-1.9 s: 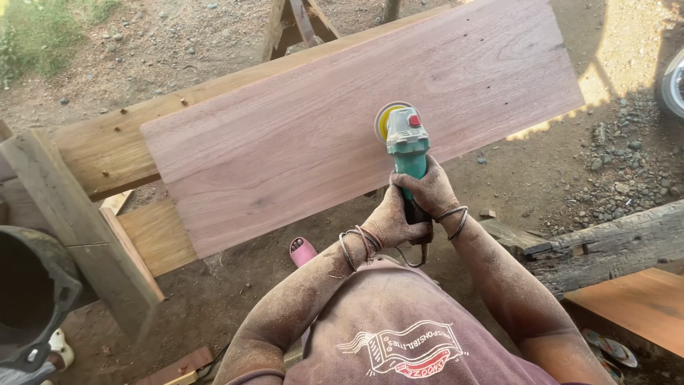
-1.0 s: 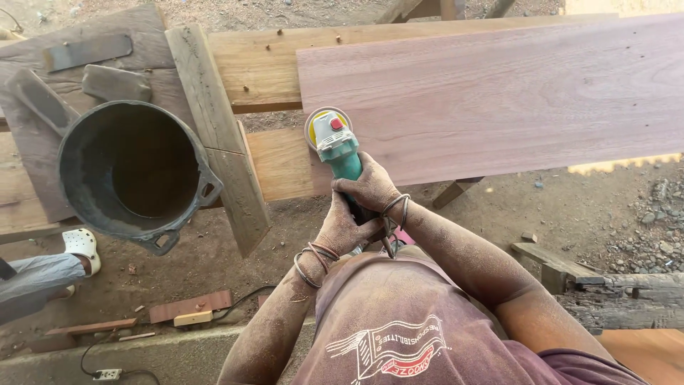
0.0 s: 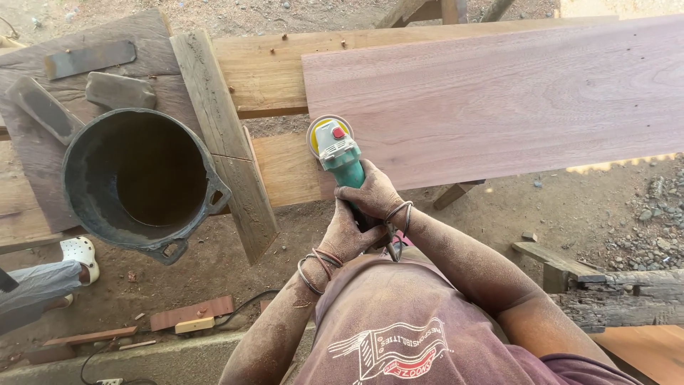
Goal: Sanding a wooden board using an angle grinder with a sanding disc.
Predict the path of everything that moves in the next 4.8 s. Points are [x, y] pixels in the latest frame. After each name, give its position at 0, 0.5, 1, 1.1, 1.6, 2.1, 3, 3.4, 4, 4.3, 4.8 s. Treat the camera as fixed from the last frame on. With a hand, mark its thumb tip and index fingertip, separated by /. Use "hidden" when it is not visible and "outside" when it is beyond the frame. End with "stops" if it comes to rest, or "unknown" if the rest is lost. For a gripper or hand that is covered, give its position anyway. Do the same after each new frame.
teal angle grinder with sanding disc: [343, 163] [370, 160] [408, 158] [415, 157] [464, 148] [517, 144] [543, 146] [429, 155] [422, 166] [450, 167] [498, 161]
left hand: [386, 230]/[355, 192] [409, 229]/[378, 187] [444, 226]/[414, 188] [451, 225]/[421, 186] [491, 219]/[461, 175] [539, 215]/[511, 166] [555, 219]/[527, 164] [467, 226]/[437, 185] [458, 236]/[429, 195] [481, 239]/[450, 195] [522, 235]/[490, 188]
right hand: [338, 193]/[353, 167] [362, 188]/[376, 164] [398, 184]/[411, 163] [406, 183]/[418, 162] [450, 172]/[460, 155] [500, 165]/[507, 153] [525, 163]/[531, 153] [422, 181]/[434, 157] [415, 194]/[427, 174] [441, 192]/[451, 173] [486, 184]/[493, 167]

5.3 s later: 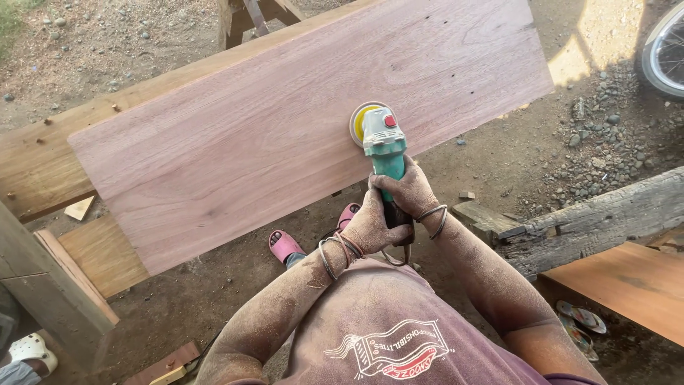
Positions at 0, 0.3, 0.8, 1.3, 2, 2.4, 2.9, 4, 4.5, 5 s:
teal angle grinder with sanding disc: [386, 155] [424, 142] [464, 136] [456, 142] [454, 156] [449, 178] [417, 200] [484, 248] [514, 287] [517, 326]
left hand: [409, 231]/[378, 176] [413, 221]/[394, 163] [325, 193]/[344, 164] [329, 193]/[340, 166] [323, 214]/[335, 190] [288, 230]/[281, 190] [159, 221]/[108, 211] [375, 311]/[380, 294] [425, 306]/[420, 291] [419, 327]/[422, 310]
right hand: [373, 180]/[384, 163] [409, 161]/[415, 148] [447, 153]/[453, 141] [439, 161]/[445, 149] [432, 176]/[441, 160] [426, 194]/[435, 179] [392, 215]/[405, 201] [465, 254]/[455, 245] [501, 282]/[494, 272] [507, 324]/[494, 312]

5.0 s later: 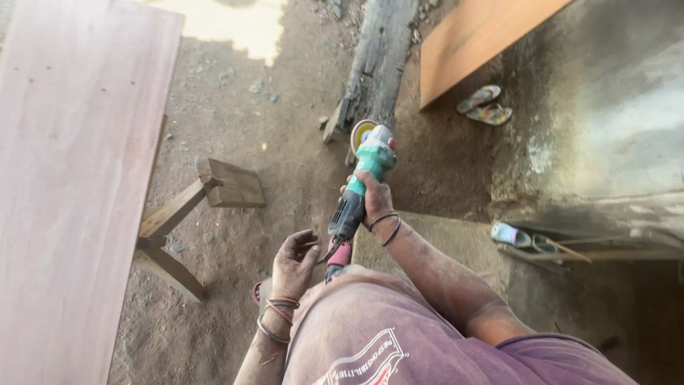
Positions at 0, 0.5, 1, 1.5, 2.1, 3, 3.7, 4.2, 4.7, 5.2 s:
teal angle grinder with sanding disc: [371, 166] [454, 194] [478, 160] [484, 132] [458, 143] [418, 129] [422, 126] [389, 120] [428, 122] [475, 50]
pinkish wooden board: [69, 198] [69, 198] [69, 198] [69, 198] [69, 198] [69, 198] [69, 198] [67, 227] [71, 183] [283, 159]
weathered gray timber beam: [383, 53] [383, 53] [383, 53] [388, 47] [359, 61] [350, 55] [353, 26] [304, 223] stops
left hand: [316, 248]/[311, 234] [273, 278]/[260, 271] [315, 179]/[303, 178] [358, 85]/[341, 96] [325, 102]/[313, 120] [296, 160]/[286, 167] [271, 174]/[266, 179] [116, 275]/[129, 263] [101, 275]/[105, 272] [321, 197]/[311, 194]
right hand: [359, 173]/[354, 175] [441, 203]/[432, 199] [470, 169]/[457, 167] [479, 139]/[471, 140] [454, 151]/[445, 155] [414, 137]/[407, 142] [421, 133]/[413, 141] [389, 132]/[381, 140] [425, 130]/[415, 133] [474, 62]/[464, 69]

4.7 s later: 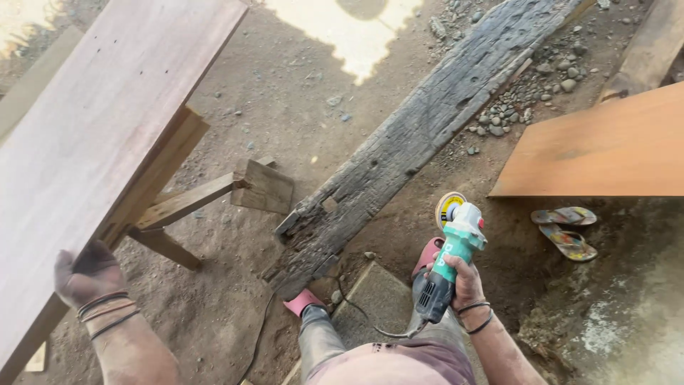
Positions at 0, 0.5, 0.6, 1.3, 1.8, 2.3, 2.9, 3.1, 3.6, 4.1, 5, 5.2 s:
teal angle grinder with sanding disc: [457, 248] [557, 196] [575, 184] [547, 156] [528, 151] [525, 162] [404, 172] [373, 198] [372, 199] [370, 196] [338, 251] [338, 253]
pinkish wooden board: [85, 155] [261, 229] [284, 218] [397, 162] [403, 147] [403, 137] [411, 134] stops
left hand: [63, 252]/[73, 248] [298, 274]/[293, 262] [331, 257]/[329, 247] [405, 208]/[404, 202] [411, 198]/[408, 196] [416, 191]/[417, 188] [428, 253]/[418, 252] [394, 273]/[380, 274] [383, 263]/[374, 269] [395, 257]/[392, 260] [375, 277]/[349, 263] [373, 279]/[350, 266]
right hand: [447, 257]/[438, 249] [547, 210]/[533, 208] [565, 196]/[550, 195] [543, 171]/[528, 170] [528, 166]/[516, 166] [526, 179]/[514, 177] [401, 184]/[396, 189] [372, 208]/[370, 211] [362, 211]/[363, 210] [360, 218]/[364, 204] [340, 269]/[340, 246] [339, 271]/[339, 249]

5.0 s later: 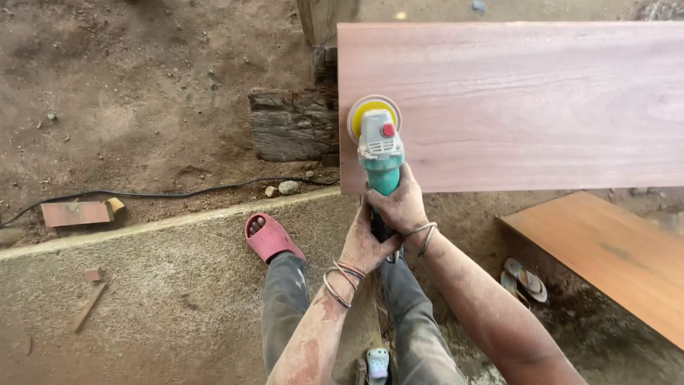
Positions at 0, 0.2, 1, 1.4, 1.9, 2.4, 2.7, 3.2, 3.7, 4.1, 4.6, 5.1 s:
teal angle grinder with sanding disc: [382, 168] [378, 168] [378, 170] [397, 171] [449, 165] [515, 163] [552, 169] [559, 174] [395, 181] [370, 181] [381, 183] [423, 182]
left hand: [405, 238]/[378, 191] [399, 238]/[374, 195] [403, 238]/[374, 194] [419, 238]/[390, 193] [466, 236]/[437, 183] [517, 235]/[491, 179] [543, 240]/[518, 177] [544, 245]/[522, 181] [427, 248]/[396, 205] [407, 248]/[369, 208] [416, 247]/[384, 212] [450, 248]/[419, 206]
right hand: [367, 190]/[385, 163] [362, 191]/[380, 165] [363, 191]/[383, 162] [382, 191]/[399, 164] [431, 186]/[446, 163] [492, 180]/[507, 163] [526, 183]/[540, 168] [528, 187]/[546, 171] [386, 204]/[402, 174] [363, 206]/[378, 178] [374, 208]/[388, 179] [413, 204]/[427, 176]

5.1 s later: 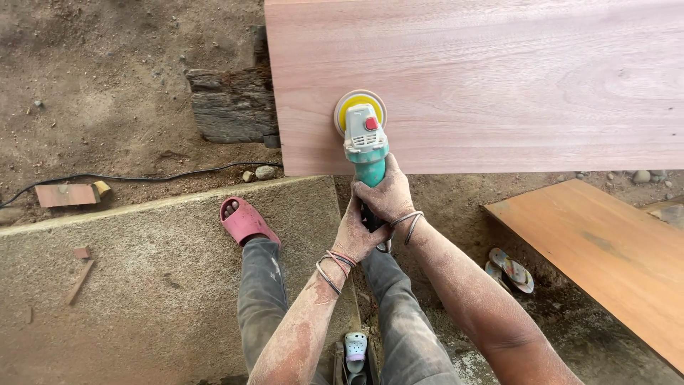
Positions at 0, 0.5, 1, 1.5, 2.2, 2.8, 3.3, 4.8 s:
teal angle grinder with sanding disc: [368, 161] [425, 161] [494, 159] [535, 162] [328, 137] [316, 133] [337, 136] [368, 136]
left hand: [393, 228]/[368, 186] [441, 230]/[417, 184] [490, 230]/[465, 169] [517, 233]/[498, 168] [359, 208]/[332, 164] [346, 203]/[321, 162] [361, 205]/[337, 162] [394, 206]/[367, 162]
right hand: [355, 183]/[373, 155] [409, 180]/[426, 157] [470, 175]/[489, 156] [507, 174]/[526, 159] [316, 162]/[334, 133] [306, 159]/[323, 133] [323, 161]/[339, 134] [355, 160]/[371, 134]

